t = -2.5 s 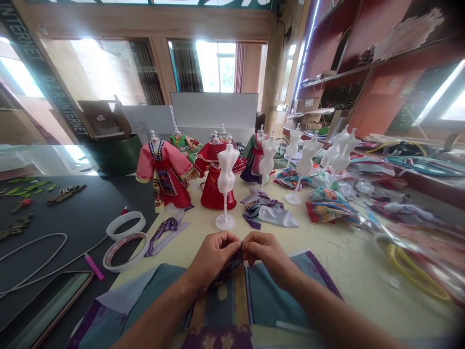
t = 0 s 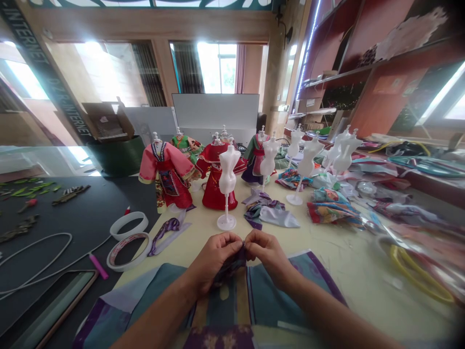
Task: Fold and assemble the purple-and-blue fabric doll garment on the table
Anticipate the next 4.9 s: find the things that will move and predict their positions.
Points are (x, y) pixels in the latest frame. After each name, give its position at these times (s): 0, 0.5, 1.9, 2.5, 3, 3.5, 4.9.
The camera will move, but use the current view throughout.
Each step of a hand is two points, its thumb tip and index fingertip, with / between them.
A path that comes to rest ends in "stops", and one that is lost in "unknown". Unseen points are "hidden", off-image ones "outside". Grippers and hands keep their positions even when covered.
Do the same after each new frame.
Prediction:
left hand: (245, 240)/(244, 249) (245, 242)/(245, 250) (246, 243)/(244, 249) (241, 239)/(240, 244) (242, 237)/(240, 242) (231, 229)/(229, 236) (223, 223)/(223, 220)
right hand: (247, 247)/(247, 250) (248, 246)/(245, 254) (247, 248)/(246, 254) (248, 239)/(245, 251) (240, 246)/(243, 251) (239, 253)/(240, 257) (239, 255)/(239, 259)

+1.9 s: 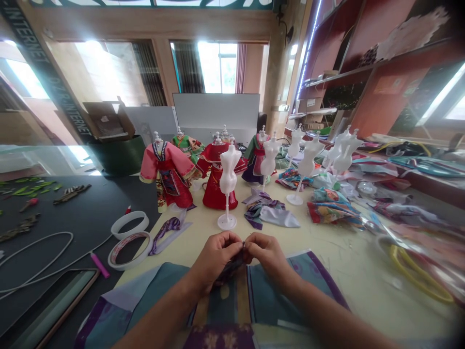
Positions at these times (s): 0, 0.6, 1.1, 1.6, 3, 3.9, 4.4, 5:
left hand: (246, 242)/(244, 248) (242, 238)/(241, 244) (242, 236)/(241, 241) (232, 229)/(230, 235) (223, 222)/(223, 219) (227, 232)/(224, 222) (226, 233)/(223, 223) (228, 236)/(226, 225)
right hand: (248, 247)/(246, 253) (249, 238)/(246, 250) (241, 245)/(244, 250) (239, 252)/(241, 256) (239, 254)/(239, 258) (239, 252)/(242, 261) stops

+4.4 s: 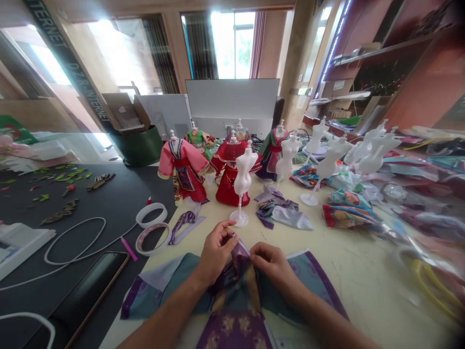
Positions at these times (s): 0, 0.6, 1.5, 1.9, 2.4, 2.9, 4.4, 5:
left hand: (240, 235)/(236, 224) (241, 238)/(239, 226) (242, 239)/(240, 226) (238, 234)/(236, 224) (238, 234)/(236, 224) (239, 234)/(236, 224) (236, 232)/(234, 222) (249, 250)/(253, 254)

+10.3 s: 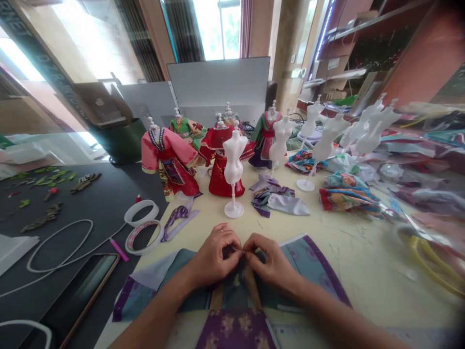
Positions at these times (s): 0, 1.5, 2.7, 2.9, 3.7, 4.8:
left hand: (240, 250)/(238, 255) (242, 251)/(239, 256) (241, 252)/(239, 257) (239, 249)/(237, 255) (242, 243)/(245, 245) (242, 244)/(244, 249)

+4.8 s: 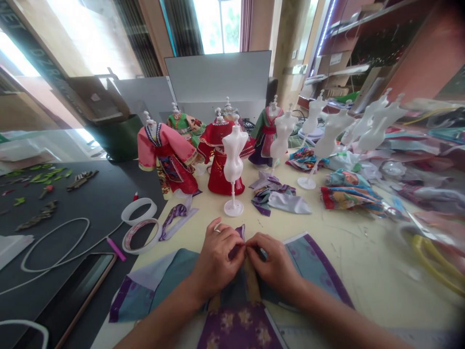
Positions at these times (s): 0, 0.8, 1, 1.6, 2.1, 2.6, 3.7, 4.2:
purple-and-blue fabric doll garment: (235, 289) (234, 287) (234, 287) (233, 288) (233, 287) (232, 287) (231, 278) (232, 280)
left hand: (241, 244)/(244, 248) (237, 239)/(238, 245) (235, 238)/(236, 244) (234, 233)/(235, 240) (206, 212)/(207, 216) (198, 207)/(200, 211) (234, 212)/(237, 212) (233, 214)/(236, 214)
right hand: (250, 248)/(247, 254) (251, 245)/(247, 251) (250, 245)/(246, 251) (251, 248)/(245, 252) (253, 250)/(250, 254) (253, 249)/(251, 253) (254, 244)/(247, 241) (257, 241)/(252, 240)

